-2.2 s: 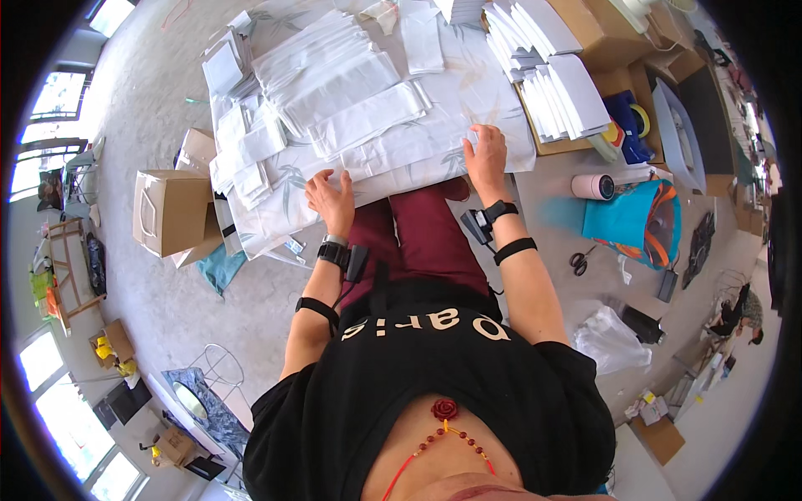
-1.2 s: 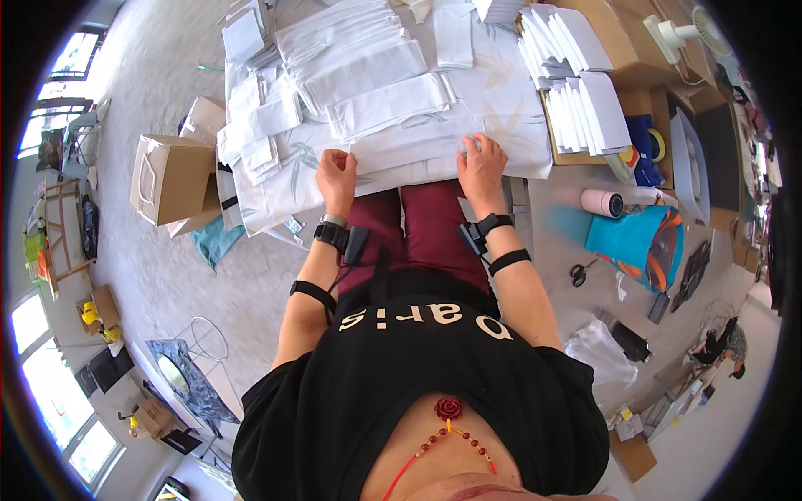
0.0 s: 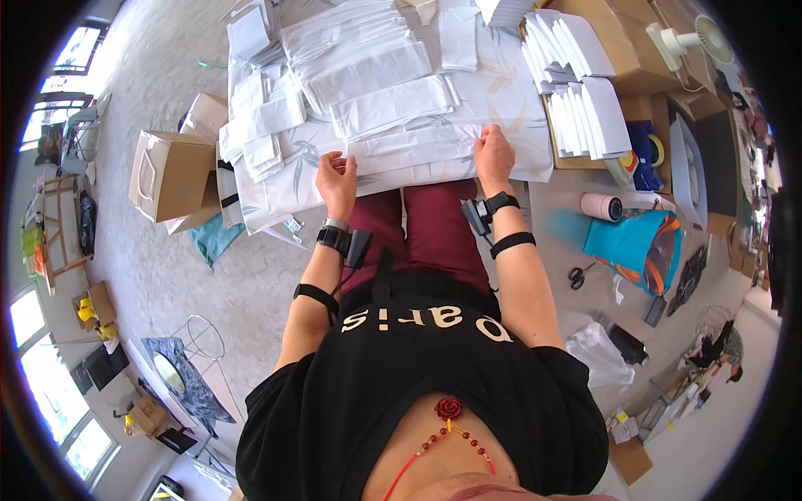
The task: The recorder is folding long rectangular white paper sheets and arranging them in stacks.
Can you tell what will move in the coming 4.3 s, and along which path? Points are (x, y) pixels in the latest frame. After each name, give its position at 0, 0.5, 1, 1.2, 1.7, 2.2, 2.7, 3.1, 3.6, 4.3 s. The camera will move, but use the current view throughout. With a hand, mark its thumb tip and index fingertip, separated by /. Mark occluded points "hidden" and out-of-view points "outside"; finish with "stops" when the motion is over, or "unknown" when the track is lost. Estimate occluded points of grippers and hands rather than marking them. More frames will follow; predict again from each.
long white paper sheet: (415, 147) (418, 146) (418, 146) (419, 145) (420, 146) (434, 143) stops
left hand: (351, 157)/(340, 154) (353, 156)/(341, 154) (353, 156)/(341, 154) (355, 156)/(343, 153) (357, 155)/(344, 152) (358, 157)/(344, 152) (362, 178)/(357, 153) (366, 169)/(365, 161) (346, 160)/(329, 160) (348, 151)/(350, 146)
right hand: (479, 140)/(486, 132) (482, 139)/(488, 129) (483, 138)/(489, 126) (485, 136)/(491, 123) (486, 137)/(491, 125) (400, 161)/(395, 147) (396, 163)/(393, 147) (394, 165)/(389, 147) (390, 167)/(386, 145) (386, 168)/(378, 141)

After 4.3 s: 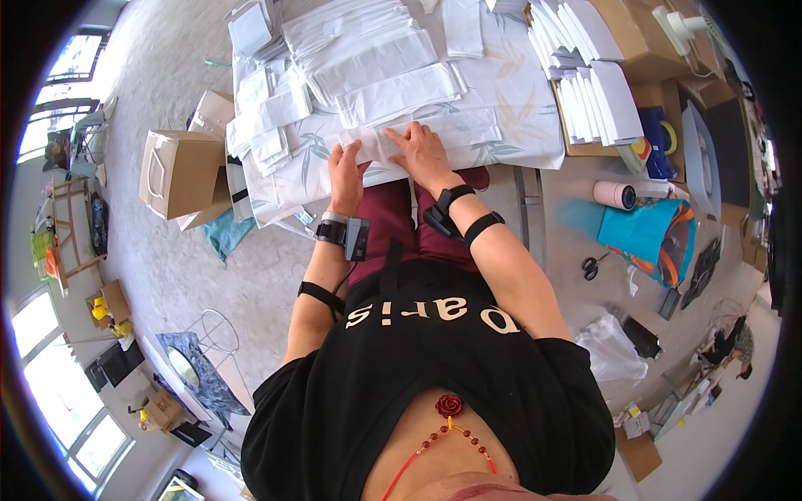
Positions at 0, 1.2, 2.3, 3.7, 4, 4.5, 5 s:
long white paper sheet: (444, 130) (450, 129) (434, 132) (453, 126) (464, 126) stops
left hand: (355, 142)/(357, 137) (384, 131)/(390, 132) (404, 165)/(395, 135) (396, 124)/(399, 112) (432, 95)/(430, 91) (430, 92)/(424, 92) (408, 84)/(406, 88)
right hand: (394, 158)/(386, 131) (402, 170)/(424, 128) (441, 135)/(445, 117) (402, 179)/(416, 136) (407, 182)/(416, 139) (403, 180)/(421, 164) (403, 177)/(416, 136)

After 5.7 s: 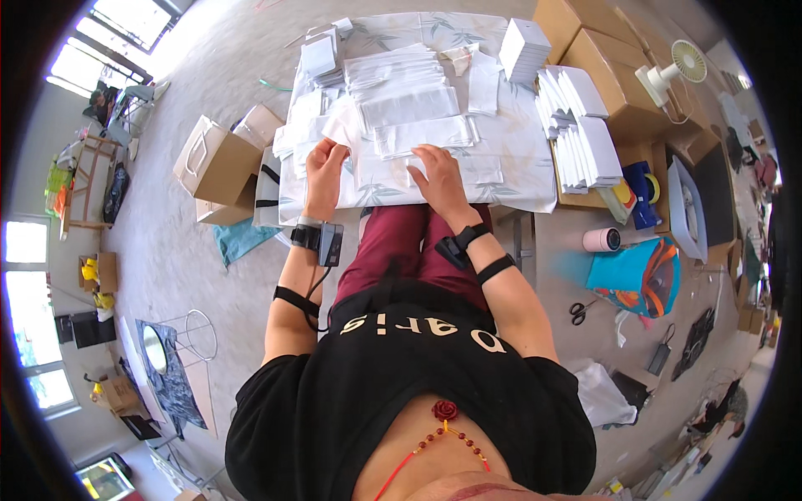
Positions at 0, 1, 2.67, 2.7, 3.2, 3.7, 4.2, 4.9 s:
long white paper sheet: (343, 125) (396, 136) (403, 133) (403, 134) (397, 147) (373, 150) (373, 180) (391, 177)
left hand: (343, 147)/(345, 148) (389, 159)/(384, 153) (397, 152)/(392, 148) (395, 152)/(390, 148) (393, 162)/(383, 140) (344, 142)/(342, 139) (299, 169)/(300, 172) (379, 192)/(343, 166)
right hand: (410, 171)/(416, 151) (394, 160)/(396, 152) (413, 155)/(415, 150) (414, 156)/(416, 151) (409, 160)/(409, 157) (419, 160)/(416, 157) (445, 189)/(446, 194) (450, 188)/(447, 195)

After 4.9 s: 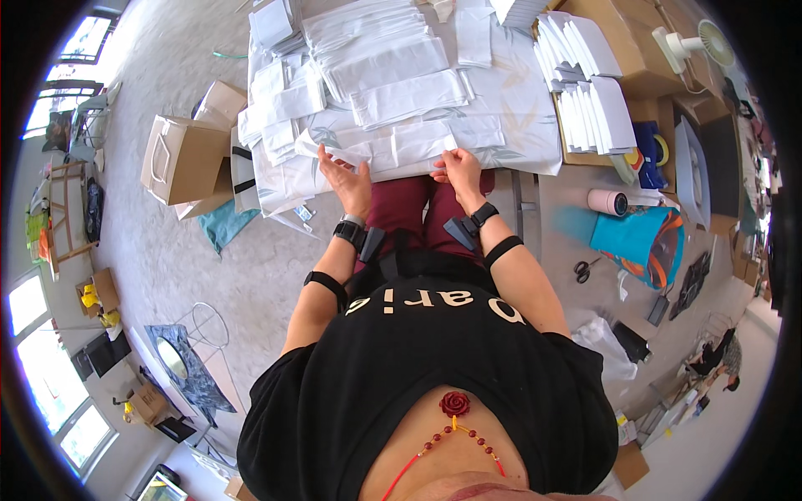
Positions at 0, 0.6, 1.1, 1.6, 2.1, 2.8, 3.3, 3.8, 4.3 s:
long white paper sheet: (471, 133) (471, 133) (471, 133) (471, 133) (471, 133) (461, 133) (462, 128) (422, 133) (428, 138)
left hand: (365, 164)/(320, 145) (355, 156)/(317, 147) (354, 154)/(317, 145) (354, 153)/(317, 144) (341, 155)/(315, 145) (444, 146)/(444, 124) (449, 147)/(448, 122) (414, 119)/(423, 129) (404, 134)/(399, 138)
right hand: (443, 150)/(440, 157) (449, 148)/(446, 154) (446, 145)/(445, 152) (445, 144)/(446, 152) (469, 143)/(478, 145) (490, 135)/(496, 135) (482, 123)/(492, 114) (427, 134)/(434, 122) (459, 136)/(464, 126)

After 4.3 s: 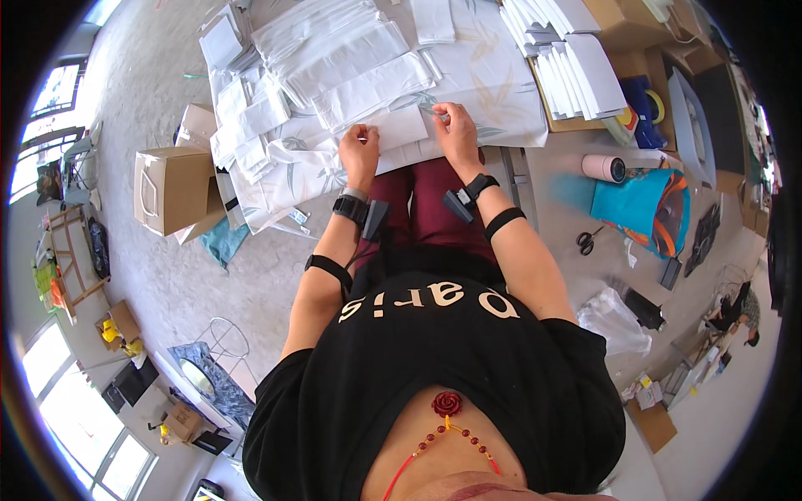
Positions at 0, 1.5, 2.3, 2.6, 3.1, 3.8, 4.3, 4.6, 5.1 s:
long white paper sheet: (332, 153) (329, 147) (323, 159) (286, 176) (310, 145) (392, 134) (397, 131) stops
left hand: (375, 128)/(372, 132) (372, 133)/(359, 128) (280, 151)/(277, 156) (295, 145)/(289, 146) (359, 151)/(318, 138) (356, 158)/(349, 146) (353, 157)/(345, 147) stops
right hand: (434, 120)/(436, 109) (420, 131)/(412, 111) (421, 134)/(414, 104) (355, 138)/(364, 94) (360, 92)/(366, 88) (465, 101)/(463, 97) (471, 108)/(472, 106) stops

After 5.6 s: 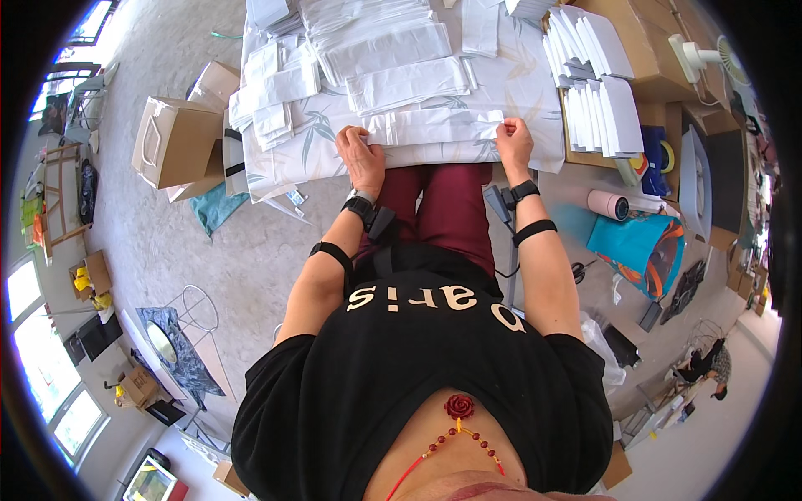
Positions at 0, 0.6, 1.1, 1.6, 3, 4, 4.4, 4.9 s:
left hand: (370, 144)/(365, 132) (369, 145)/(364, 133) (370, 145)/(365, 132) (366, 142)/(357, 132) (367, 119)/(372, 120) (409, 128)/(408, 120) (406, 128)/(406, 120) (388, 137)/(377, 115)
right hand: (500, 124)/(504, 123) (473, 120)/(482, 109) (404, 132)/(402, 123) (405, 135)/(401, 120) (393, 144)/(388, 119) (429, 129)/(444, 115) (440, 127)/(448, 110) (447, 125)/(452, 109)

